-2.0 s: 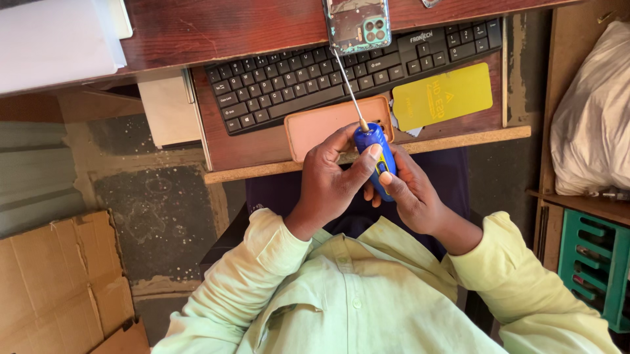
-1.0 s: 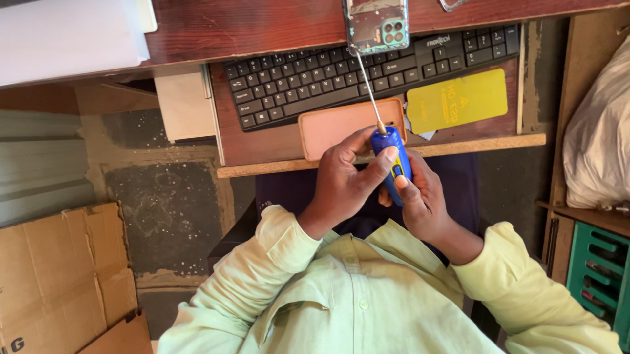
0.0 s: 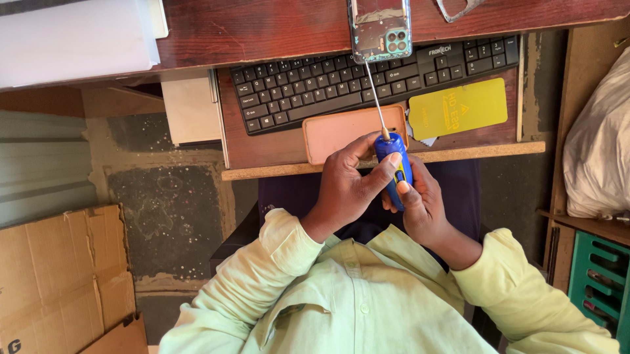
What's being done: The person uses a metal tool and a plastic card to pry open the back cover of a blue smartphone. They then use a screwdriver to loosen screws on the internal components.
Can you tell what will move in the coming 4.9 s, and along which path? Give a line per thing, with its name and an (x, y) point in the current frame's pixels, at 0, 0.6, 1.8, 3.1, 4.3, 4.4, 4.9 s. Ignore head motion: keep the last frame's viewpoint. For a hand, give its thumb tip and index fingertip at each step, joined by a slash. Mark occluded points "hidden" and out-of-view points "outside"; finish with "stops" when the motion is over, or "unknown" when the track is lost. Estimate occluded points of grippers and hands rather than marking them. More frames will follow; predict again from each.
blue smartphone without back cover: (379, 23) (379, 23) (379, 23) (392, 141) (371, 155) (371, 155) (365, 153)
blue electric tool with metal shaft: (394, 167) (393, 168) (412, 167) (451, 166) (399, 219) stops
left hand: (396, 159)/(398, 143) (396, 159)/(399, 144) (348, 70)/(351, 68) (346, 128)/(357, 105) (356, 161)/(364, 120) (356, 162)/(364, 116) (347, 156)/(353, 114)
right hand: (408, 185)/(387, 163) (407, 186)/(387, 163) (425, 161)/(401, 152) (436, 160)/(443, 142) (408, 225)/(384, 204) (407, 226)/(385, 204) (406, 216)/(384, 200)

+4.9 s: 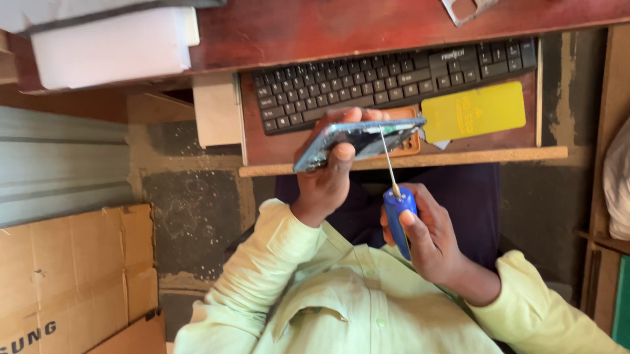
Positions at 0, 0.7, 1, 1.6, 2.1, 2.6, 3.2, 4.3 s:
blue smartphone without back cover: (359, 142) (358, 143) (358, 143) (359, 145) (355, 149) (356, 148) (352, 149) (338, 140)
blue electric tool with metal shaft: (401, 215) (399, 212) (397, 209) (400, 206) stops
left hand: (347, 148)/(356, 110) (345, 149)/(354, 113) (344, 149)/(353, 113) (343, 147)/(351, 113) (341, 155)/(350, 120) (342, 151)/(350, 116) (338, 155)/(346, 118) (315, 147)/(323, 110)

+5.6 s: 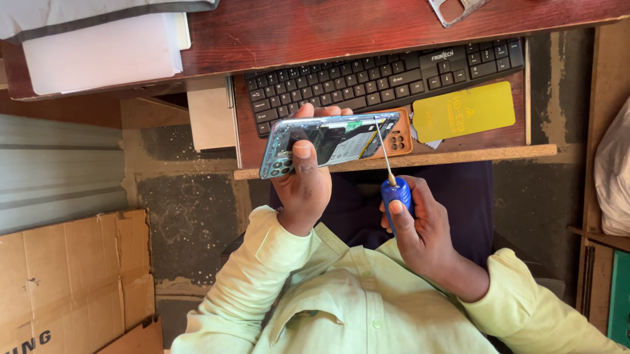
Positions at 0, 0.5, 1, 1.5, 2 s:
right hand: (392, 203)/(390, 188) (392, 207)/(390, 188) (392, 204)/(390, 188) (403, 193)/(397, 182) (390, 204)/(388, 189)

